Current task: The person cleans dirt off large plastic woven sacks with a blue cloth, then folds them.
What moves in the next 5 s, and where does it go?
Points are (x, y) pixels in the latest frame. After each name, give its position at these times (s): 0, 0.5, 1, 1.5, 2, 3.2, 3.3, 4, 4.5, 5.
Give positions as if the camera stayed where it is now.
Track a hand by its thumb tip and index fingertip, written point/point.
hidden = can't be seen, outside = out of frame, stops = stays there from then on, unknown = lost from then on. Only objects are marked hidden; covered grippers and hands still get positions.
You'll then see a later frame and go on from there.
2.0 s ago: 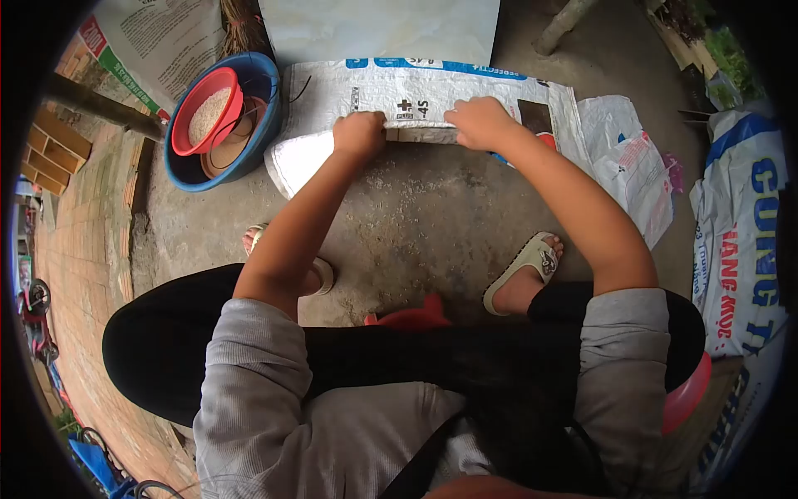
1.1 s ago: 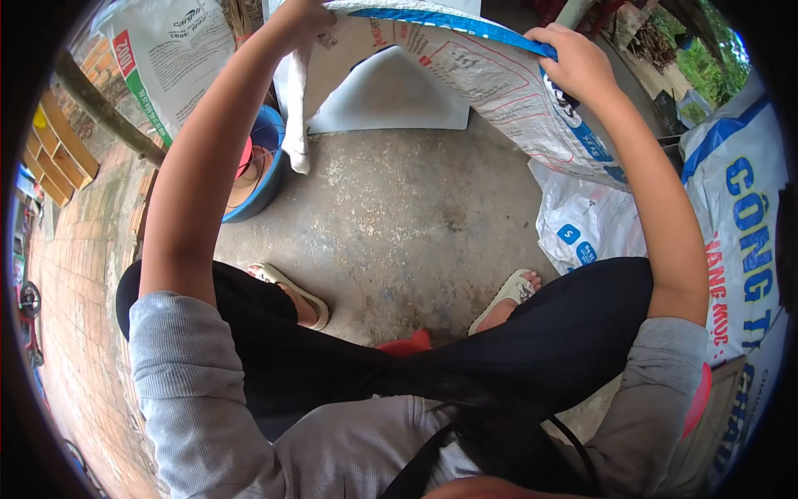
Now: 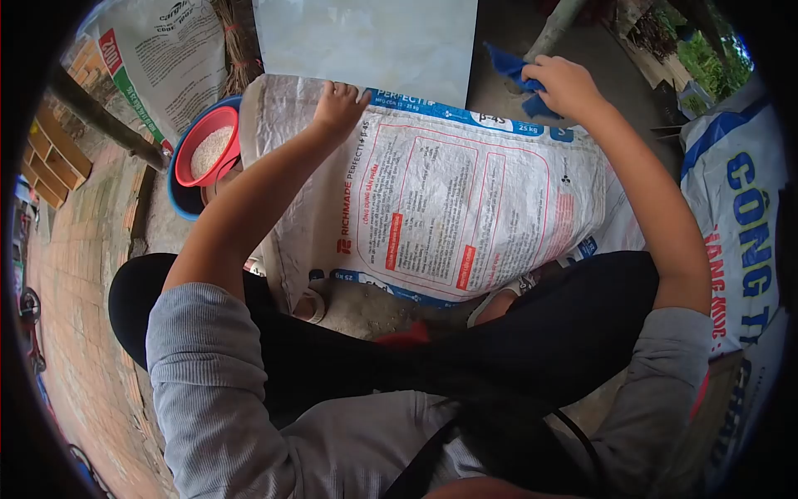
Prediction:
white woven Richmade sack with red and blue print: (426, 200) (405, 202) (416, 196) stops
blue cloth: (521, 80) (471, 155) (451, 183) (443, 163) (445, 149) (531, 161) (487, 143) (540, 165) (397, 163) (494, 142)
left hand: (347, 116)/(368, 93) (395, 236)/(402, 197) (384, 220)/(371, 179) (406, 192)/(401, 166) (403, 190)/(394, 170) unknown
right hand: (541, 88)/(529, 78) (474, 141)/(460, 142) (461, 203)/(461, 183) (453, 181)/(450, 163) (458, 172)/(447, 162) (522, 165)/(528, 154) (474, 155)/(476, 138) (539, 176)/(541, 163) (414, 182)/(403, 176) (481, 155)/(484, 140)

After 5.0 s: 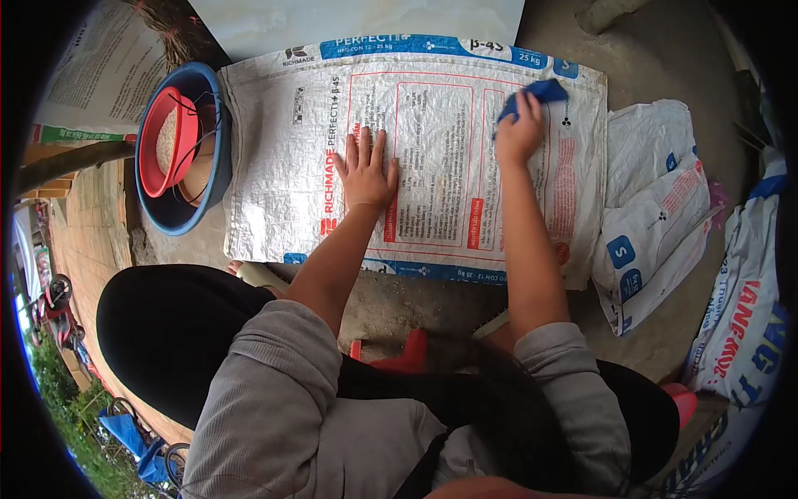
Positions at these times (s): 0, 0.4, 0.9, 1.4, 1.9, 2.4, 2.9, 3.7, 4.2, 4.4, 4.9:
white woven Richmade sack with red and blue print: (415, 161) (413, 160) (408, 162) (391, 190) (389, 183) (403, 154) (414, 151) (405, 154) (398, 156) stops
blue cloth: (534, 97) (424, 101) (546, 132) (328, 107) (371, 160) (306, 101) (421, 132) (422, 127) (295, 115) (305, 121) (390, 126)
left hand: (393, 161)/(381, 132) (392, 161)/(378, 132) (395, 160)/(378, 131) (326, 93)/(334, 85) (387, 184)/(373, 128) (313, 114)/(316, 92) (461, 144)/(478, 129) (441, 142)/(458, 122) (288, 120)/(286, 100) (289, 109)/(283, 95) (387, 146)/(392, 126)
right hand: (511, 114)/(518, 92) (441, 127)/(428, 114) (541, 134)/(547, 120) (327, 136)/(332, 91) (436, 164)/(456, 138) stops

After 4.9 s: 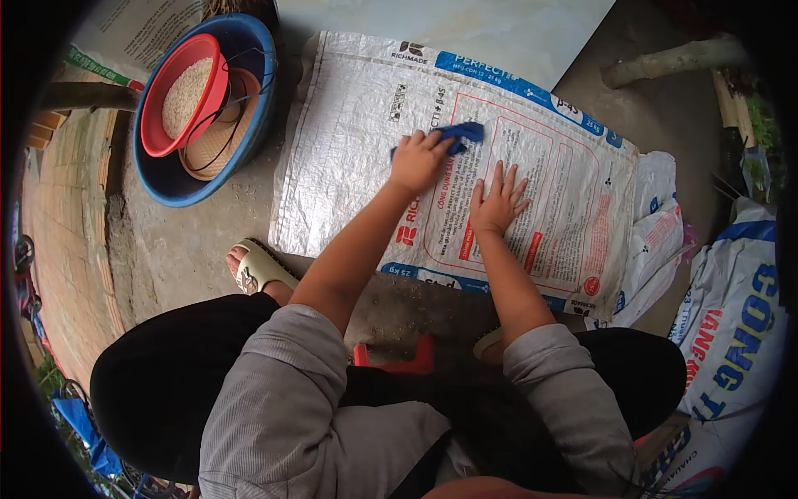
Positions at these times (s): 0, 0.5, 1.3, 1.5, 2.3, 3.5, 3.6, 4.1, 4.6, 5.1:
white woven Richmade sack with red and blue print: (458, 171) (459, 172) (462, 170) (458, 170) (464, 173) (471, 177) (471, 178) (504, 221) stops
blue cloth: (449, 138) (392, 106) (315, 101) (449, 136) (446, 117) (433, 124) (376, 101) (444, 186) (506, 162) (458, 203)
left hand: (442, 157)/(450, 139) (405, 127)/(405, 107) (327, 114)/(321, 98) (459, 164)/(470, 148) (452, 143)/(464, 123) (428, 144)/(439, 126) (374, 132)/(378, 111) (484, 169)/(484, 146) (470, 110)/(458, 86) (436, 139)/(439, 132)
right hand: (479, 183)/(501, 163) (480, 183)/(500, 163) (481, 183)/(501, 164) (480, 182)/(501, 163) (481, 183)/(502, 165) (483, 183)/(504, 164) (484, 183)/(504, 163) (488, 139)/(478, 131) (511, 151)/(489, 138) (458, 219)/(452, 196)

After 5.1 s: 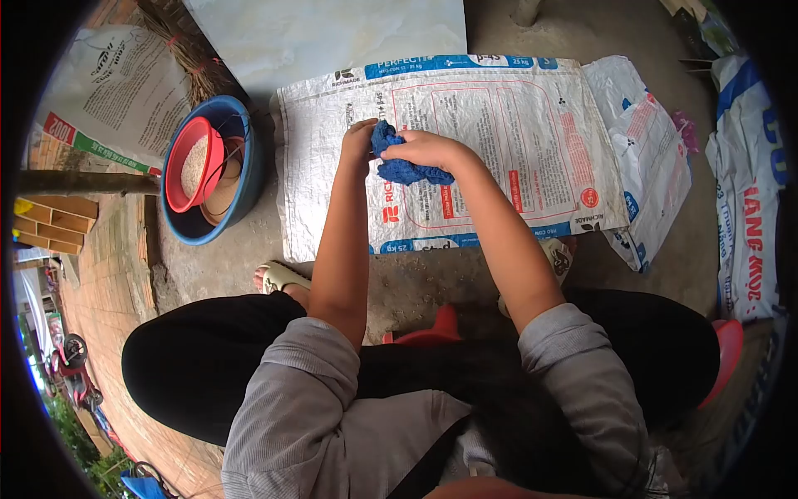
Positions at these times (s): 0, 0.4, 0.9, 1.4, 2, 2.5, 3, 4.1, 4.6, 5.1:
white woven Richmade sack with red and blue print: (449, 153) (449, 151) (449, 144) (454, 140) (445, 138) (442, 138) hidden (443, 140) stops
blue cloth: (404, 160) (438, 181) (522, 146) (431, 164) (572, 118) (437, 127) (487, 99) (394, 149) (535, 119) (397, 142)
left hand: (372, 123)/(377, 120) (396, 160)/(385, 141) stops
right hand: (384, 157)/(388, 152) (416, 193)/(401, 164) (532, 157)/(523, 133) (411, 168)/(395, 151) (572, 120)/(582, 105) (450, 133)/(437, 114) (492, 110)/(495, 84) (386, 158)/(368, 147) (534, 122)/(534, 102) (402, 154)/(385, 139)

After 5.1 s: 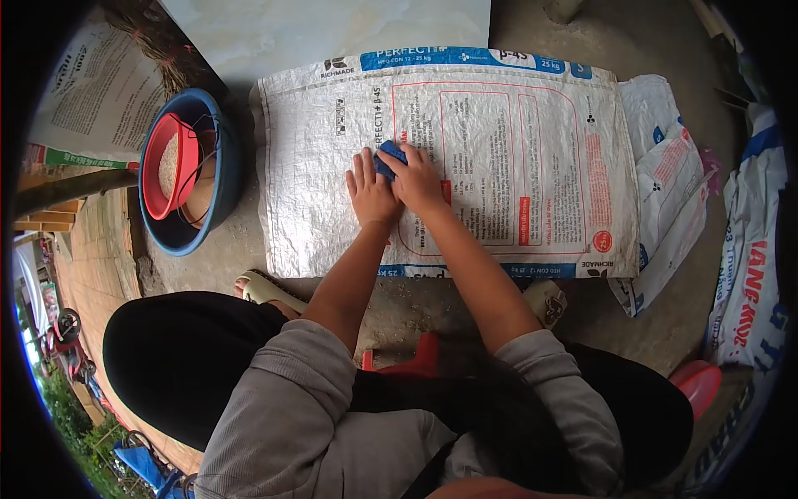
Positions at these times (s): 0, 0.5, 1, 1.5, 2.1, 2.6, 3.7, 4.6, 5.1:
white woven Richmade sack with red and blue print: (445, 163) (443, 163) (444, 164) (434, 164) (422, 164) (404, 180) (404, 168) (410, 159) (408, 159)
blue cloth: (391, 158) (569, 158) (400, 151) (527, 125) (515, 148) (365, 148) (335, 178) (280, 163) (391, 156)
right hand: (396, 172)/(378, 154) (573, 156)/(587, 141) (411, 166)/(390, 142) (531, 128)/(542, 106) (514, 160)/(519, 133) (365, 139)/(369, 129) (430, 182)/(442, 155) stops

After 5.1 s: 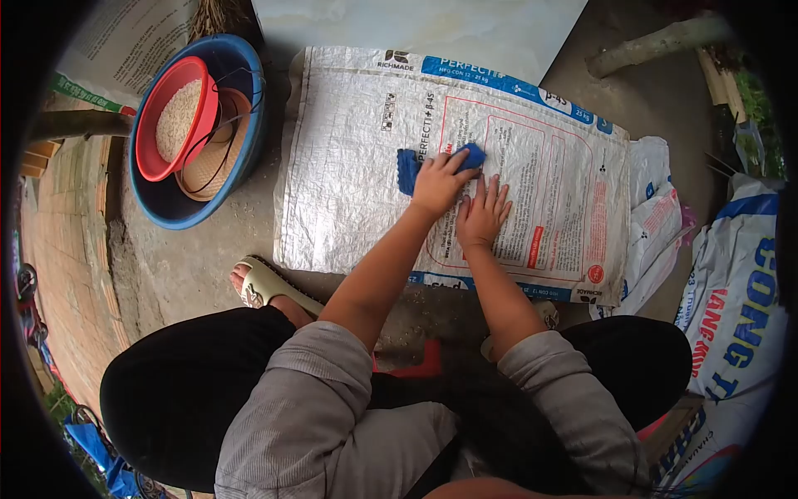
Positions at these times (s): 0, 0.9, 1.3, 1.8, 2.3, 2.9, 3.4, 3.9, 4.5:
blue cloth: (436, 166) (457, 156) (322, 129) (418, 127) (368, 107) (365, 128) (426, 131) (363, 110) (470, 167)
left hand: (462, 183)/(475, 172) (461, 182)/(478, 168) (302, 122)/(292, 109) (420, 152)/(434, 136) (369, 103)/(365, 99) (409, 148)/(401, 120) (432, 158)/(437, 127) (353, 134)/(358, 111) (470, 192)/(487, 180)

